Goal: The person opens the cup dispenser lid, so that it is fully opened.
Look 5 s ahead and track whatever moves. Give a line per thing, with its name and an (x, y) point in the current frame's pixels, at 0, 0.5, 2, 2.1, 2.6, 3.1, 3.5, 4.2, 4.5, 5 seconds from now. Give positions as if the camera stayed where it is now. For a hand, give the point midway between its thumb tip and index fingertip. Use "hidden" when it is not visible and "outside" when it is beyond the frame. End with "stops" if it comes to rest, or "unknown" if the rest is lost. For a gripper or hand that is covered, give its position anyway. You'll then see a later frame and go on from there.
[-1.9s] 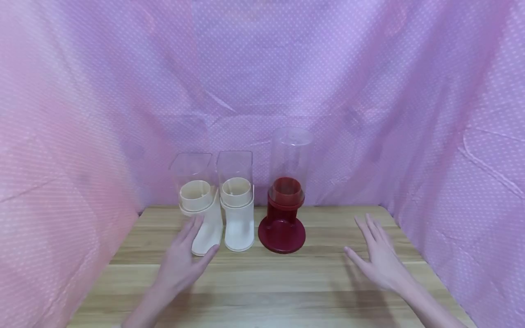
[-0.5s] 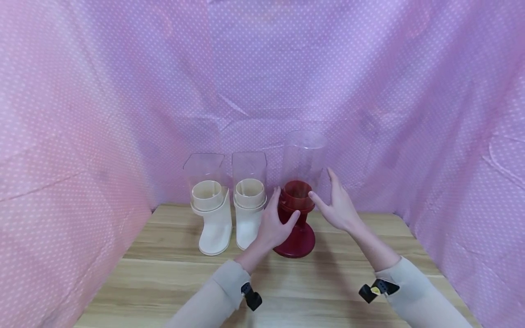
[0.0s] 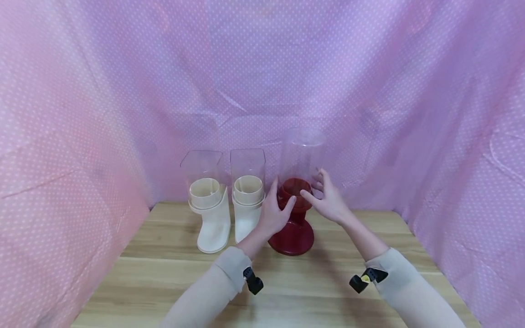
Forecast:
dark red cup dispenser base: (294, 217) (299, 222) (294, 269) (293, 269) (291, 274) (292, 274) (288, 276) stops
clear cylindrical dispenser lid: (300, 166) (305, 167) (308, 206) (306, 206) (303, 213) stops
left hand: (284, 187) (290, 192) (280, 239) (279, 239) (275, 242) (274, 236) (273, 244) (275, 245) (272, 241) (276, 243)
right hand: (310, 179) (315, 185) (314, 230) (313, 232) (310, 236) (316, 223) (314, 222) (316, 216) (323, 216) (318, 218)

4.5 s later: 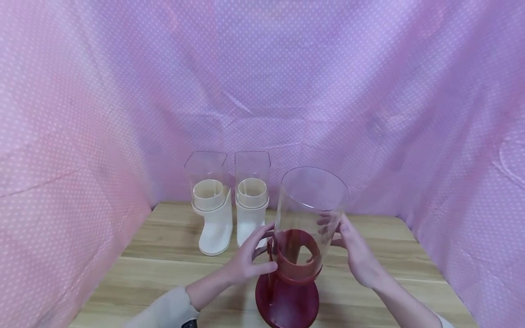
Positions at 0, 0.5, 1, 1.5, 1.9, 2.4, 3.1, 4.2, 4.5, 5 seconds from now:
left hand: (275, 244) (279, 247) (280, 252) (282, 255) (284, 259) stops
right hand: (328, 221) (323, 223) (328, 229) (323, 224) (324, 228) (334, 191) (317, 184) (312, 193) (314, 198) (315, 191)

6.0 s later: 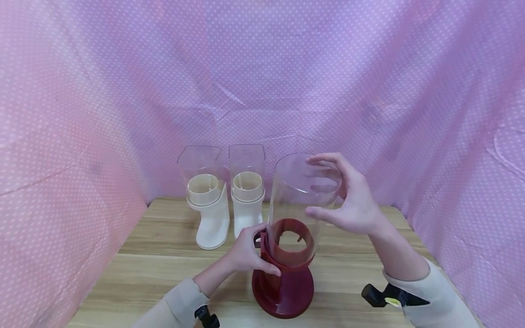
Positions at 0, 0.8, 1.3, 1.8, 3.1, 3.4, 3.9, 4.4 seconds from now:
clear cylindrical dispenser lid: (302, 203) (307, 199) (327, 178) (349, 164) (357, 164) (355, 169) (350, 192) (344, 205)
right hand: (307, 187) (315, 182) (344, 156) (370, 140) (364, 152) (364, 159) (357, 176) (353, 188)

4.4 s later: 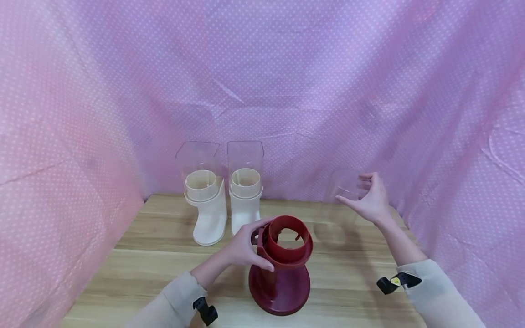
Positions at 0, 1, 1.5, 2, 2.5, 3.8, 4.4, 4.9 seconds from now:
dark red cup dispenser base: (283, 266) (298, 268) (295, 271) (295, 270) (299, 269) (312, 230) (337, 248) (337, 248)
clear cylindrical dispenser lid: (341, 204) (342, 208) (343, 209) (341, 209) (343, 210) (351, 216) stops
left hand: (277, 245) (296, 236) (298, 237) (300, 235) (299, 233) (302, 189) (307, 179) (249, 155)
right hand: (351, 187) (350, 185) (347, 187) (347, 188) (347, 188) (351, 192) (353, 182) (314, 174)

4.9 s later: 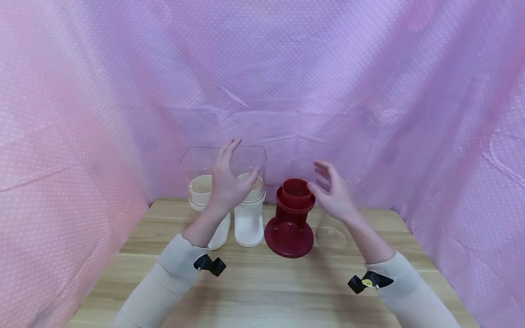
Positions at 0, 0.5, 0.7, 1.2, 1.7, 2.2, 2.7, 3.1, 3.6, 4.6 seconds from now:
cream cup dispenser with clear lid: (249, 196) (249, 196) (249, 196) (250, 197) (265, 210) (287, 225) (292, 239) (293, 245) stops
left hand: (247, 152) (239, 162) (238, 163) (241, 164) (250, 176) (272, 195) (280, 211) (281, 219) (277, 216) (274, 218)
right hand: (310, 173) (267, 168) (262, 169) (260, 172) (280, 182) (307, 199) (313, 218) (313, 224) (319, 220) (323, 208)

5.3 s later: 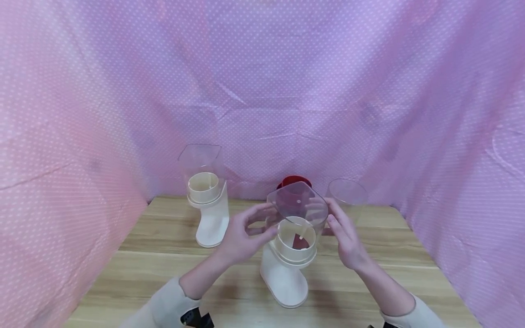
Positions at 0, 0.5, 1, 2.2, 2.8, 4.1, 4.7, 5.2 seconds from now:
left hand: (275, 220) (273, 221) (275, 226) (285, 231) (283, 240) (282, 246) stops
right hand: (320, 210) (320, 207) (319, 212) (316, 214) (315, 177) (279, 209) (281, 207) (284, 212)

